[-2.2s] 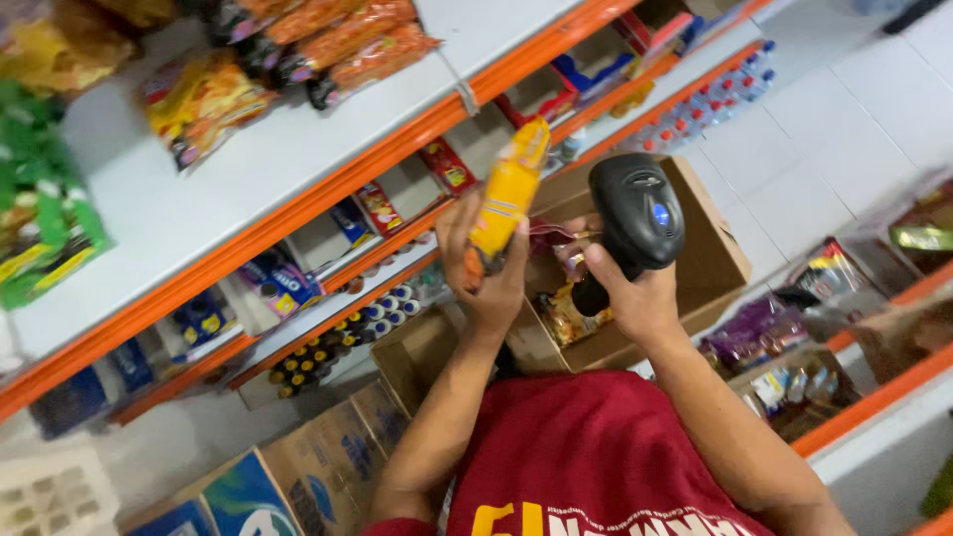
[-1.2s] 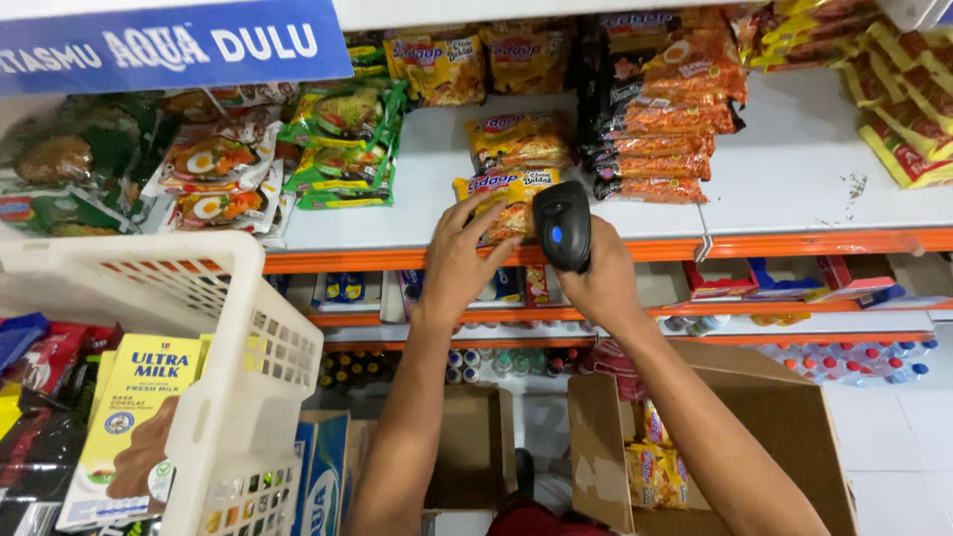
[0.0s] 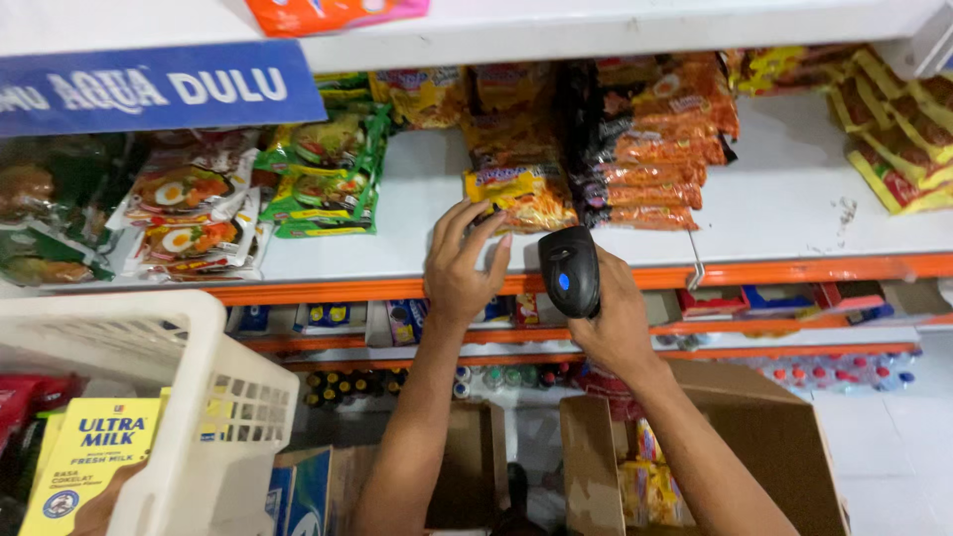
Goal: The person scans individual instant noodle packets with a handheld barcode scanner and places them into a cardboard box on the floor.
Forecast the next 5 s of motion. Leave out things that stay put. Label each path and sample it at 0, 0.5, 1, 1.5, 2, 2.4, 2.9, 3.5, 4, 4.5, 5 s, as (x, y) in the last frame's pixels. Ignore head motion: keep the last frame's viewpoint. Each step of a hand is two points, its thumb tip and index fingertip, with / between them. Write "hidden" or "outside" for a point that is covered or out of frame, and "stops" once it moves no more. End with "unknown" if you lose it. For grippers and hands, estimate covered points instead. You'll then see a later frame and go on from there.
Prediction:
black handheld barcode scanner: (570, 272) (706, 441) (726, 437) (657, 425) (700, 440) (784, 517) (758, 500) (666, 430) (625, 399) (592, 378) (598, 377)
yellow Sedaap noodle packet: (520, 198) (534, 225) stops
yellow Sedaap noodle packet: hidden hidden (659, 477) (659, 477) (683, 478) (727, 492) (671, 470) (595, 401) (545, 379) (505, 364) (509, 361)
left hand: (509, 233)/(501, 209) (633, 417)/(634, 410) (656, 474)/(666, 446) (662, 470)/(667, 444) (669, 482)/(677, 453) (698, 500)/(710, 454) (662, 484)/(655, 447) (576, 430)/(555, 381) (510, 399)/(539, 397) (517, 394)/(523, 379) (501, 375)/(516, 373)
right hand: (571, 293)/(580, 247) (690, 461)/(697, 448) (715, 449)/(717, 446) (654, 446)/(667, 427) (700, 462)/(703, 465) outside/(757, 510) (740, 514)/(731, 485) (630, 445)/(640, 421) (583, 414)/(602, 397) (556, 402)/(570, 374) (559, 398)/(571, 382)

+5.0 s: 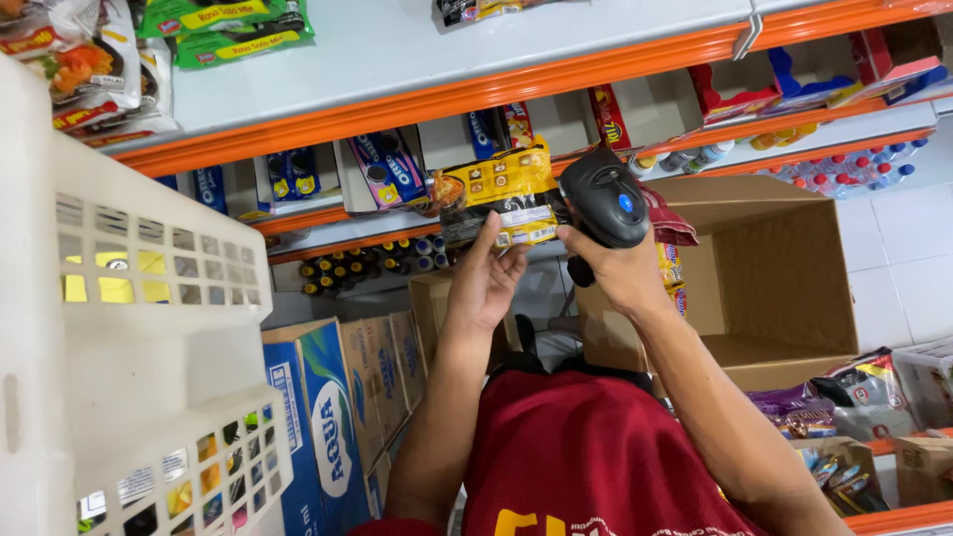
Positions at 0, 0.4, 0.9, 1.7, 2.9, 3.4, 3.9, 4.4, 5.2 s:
black handheld barcode scanner: (603, 203) (598, 249) (588, 257) (592, 260) (611, 261) (603, 263) (596, 268) (627, 117) (561, 13)
yellow Sedaap noodle packet: (494, 199) (482, 179) (486, 176) (493, 175) (501, 179) (501, 177) (497, 174) (492, 98) outside
left hand: (487, 219)/(505, 217) (484, 207)/(490, 197) (487, 206)/(495, 200) (489, 202)/(501, 194) (504, 207)/(512, 199) (506, 202)/(514, 194) (504, 202)/(514, 193) (480, 152)/(471, 105) outside
right hand: (558, 234)/(571, 214) (575, 276)/(581, 273) (565, 286)/(577, 277) (567, 289)/(578, 278) (580, 287)/(584, 279) (575, 291)/(583, 283) (568, 297)/(577, 289) (560, 142)/(596, 83) (519, 42)/(534, 23)

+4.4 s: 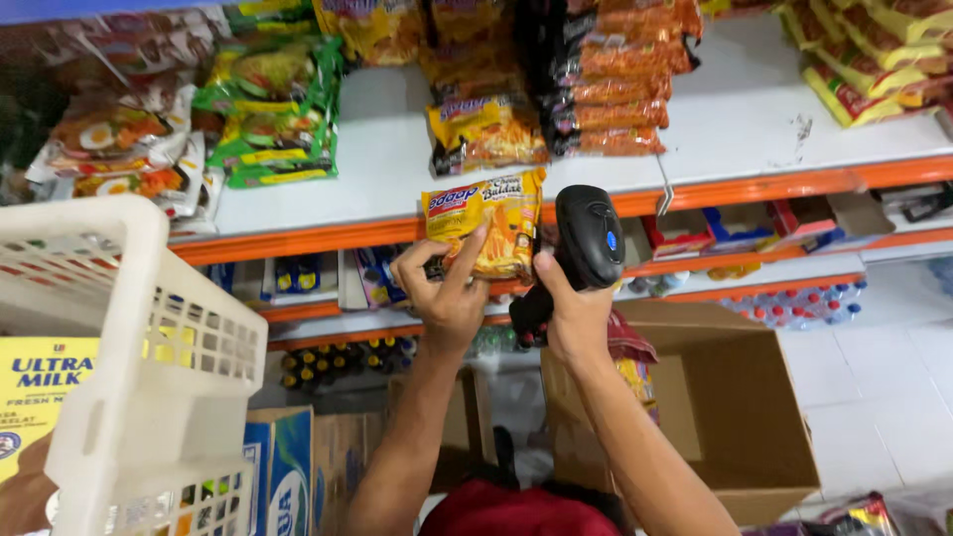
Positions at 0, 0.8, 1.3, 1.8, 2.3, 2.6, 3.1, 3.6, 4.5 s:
black handheld barcode scanner: (587, 241) (535, 168) (532, 169) (613, 254) (691, 379) (636, 390) (590, 399) (590, 394) (773, 424)
yellow Sedaap noodle packet: (484, 220) (465, 110) (483, 106) (464, 104) stops
yellow Sedaap noodle packet: hidden hidden hidden hidden (634, 410) (634, 410) (634, 410) (626, 410) (727, 388)
left hand: (473, 261)/(467, 229) (470, 136)/(465, 101) (472, 117)/(453, 101) (536, 230)/(531, 224) (624, 398)/(615, 352) (622, 398)/(620, 358) (605, 393)/(601, 360) (607, 390)/(603, 359) (664, 407)/(665, 395)
right hand: (535, 258)/(562, 216) (505, 185)/(516, 173) (502, 193)/(510, 181) (579, 272)/(586, 245) (678, 391)/(683, 389) (630, 406)/(643, 401) (591, 412)/(595, 398) (595, 411)/(597, 401) (738, 433)/(752, 414)

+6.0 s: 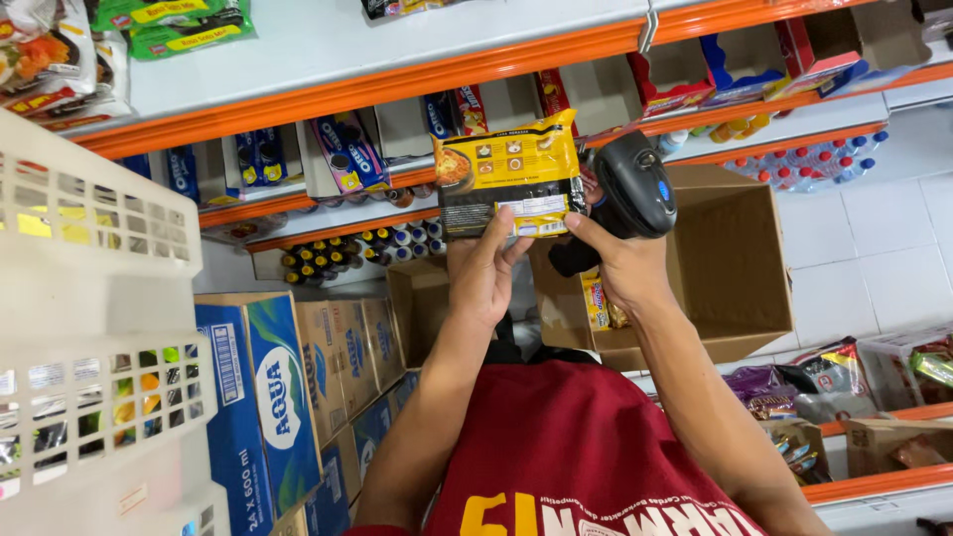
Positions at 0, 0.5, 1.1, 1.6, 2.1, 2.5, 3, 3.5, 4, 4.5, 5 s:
black handheld barcode scanner: (630, 191) (584, 217) (520, 239) (490, 108) outside outside (497, 3) (516, 18) (670, 233) (638, 258) (607, 272)
yellow Sedaap noodle packet: (508, 180) (433, 166) (396, 154) (364, 109) outside outside outside outside hidden hidden hidden
left hand: (506, 214)/(504, 197) (446, 198)/(438, 180) (415, 186)/(410, 170) (390, 157)/(381, 116) (372, 65)/(334, 8) outside outside (382, 6)/outside (589, 243)/(588, 204) (589, 248)/(601, 220) (584, 247)/(596, 224)
right hand: (570, 223)/(594, 189) (558, 242)/(560, 229) (498, 274)/(501, 260) (415, 163)/(441, 110) (424, 12)/(430, 2) (459, 13)/outside (460, 29)/(466, 9) (475, 50)/(482, 27) (650, 238)/(655, 230) (633, 266)/(645, 266) (613, 286)/(618, 280)

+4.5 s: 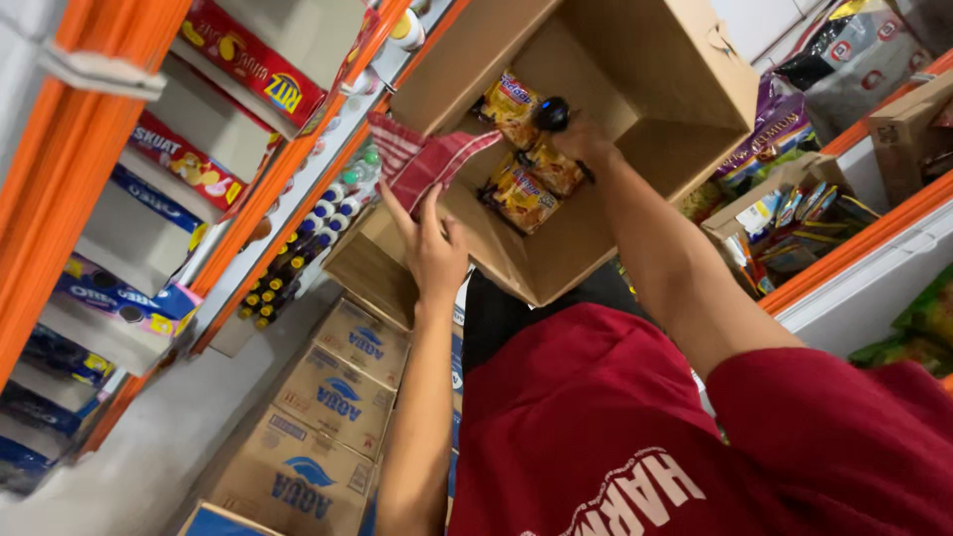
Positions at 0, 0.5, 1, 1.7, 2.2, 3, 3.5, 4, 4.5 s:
black handheld barcode scanner: (554, 116) (530, 155) (539, 150) (639, 127) (646, 138) (601, 176) (473, 222) (318, 292) (285, 350)
yellow Sedaap noodle packet: (552, 164) (552, 164) (564, 182) (538, 189) (529, 186) (493, 188) (326, 233) (184, 306) (91, 331)
left hand: (450, 217)/(438, 181) (445, 219)/(437, 187) (459, 221)/(449, 190) (518, 210)/(507, 189) (504, 206)/(504, 182) (460, 212)/(491, 191) (363, 267)/(349, 234) (224, 341)/(221, 301) (131, 377)/(116, 354)
right hand: (551, 133)/(569, 118) (544, 170)/(549, 152) (557, 169)/(559, 154) (610, 168)/(589, 131) (600, 187)/(608, 144) (550, 228)/(561, 188) (436, 264)/(434, 221) (299, 336)/(277, 284) (292, 386)/(293, 368)

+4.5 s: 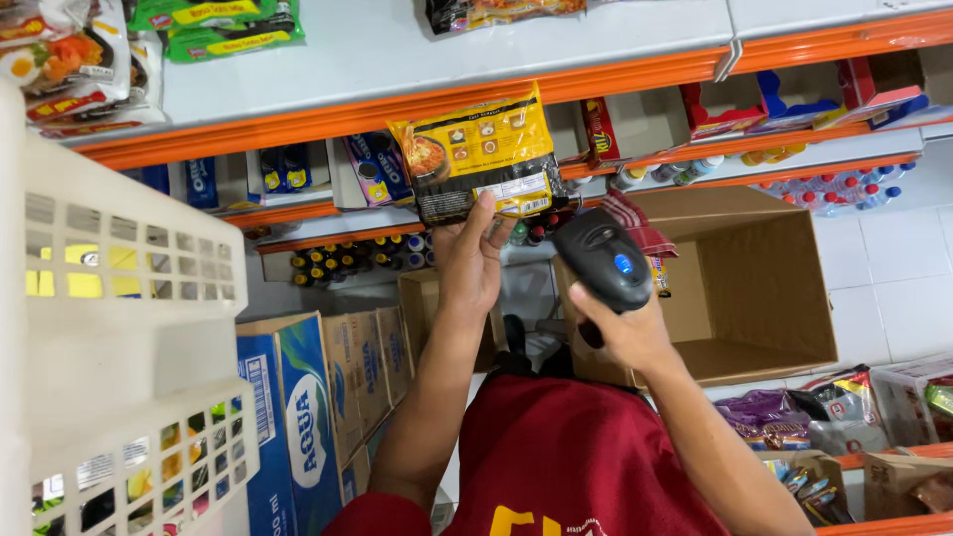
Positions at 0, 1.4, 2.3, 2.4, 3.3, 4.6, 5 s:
black handheld barcode scanner: (603, 262) (597, 81) outside outside (700, 276) (631, 268) (664, 270)
yellow Sedaap noodle packet: (478, 159) (476, 82) outside outside outside hidden hidden
left hand: (485, 203)/(481, 183) (441, 143)/(459, 87) outside outside (614, 258)/(610, 248) (619, 284)/(634, 263) (630, 295)/(645, 267)
right hand: (578, 290)/(579, 281) (511, 133)/(552, 66) (507, 33)/(518, 9) (512, 23)/outside (670, 289)/(678, 277) (628, 284)/(638, 266) (657, 288)/(662, 277)

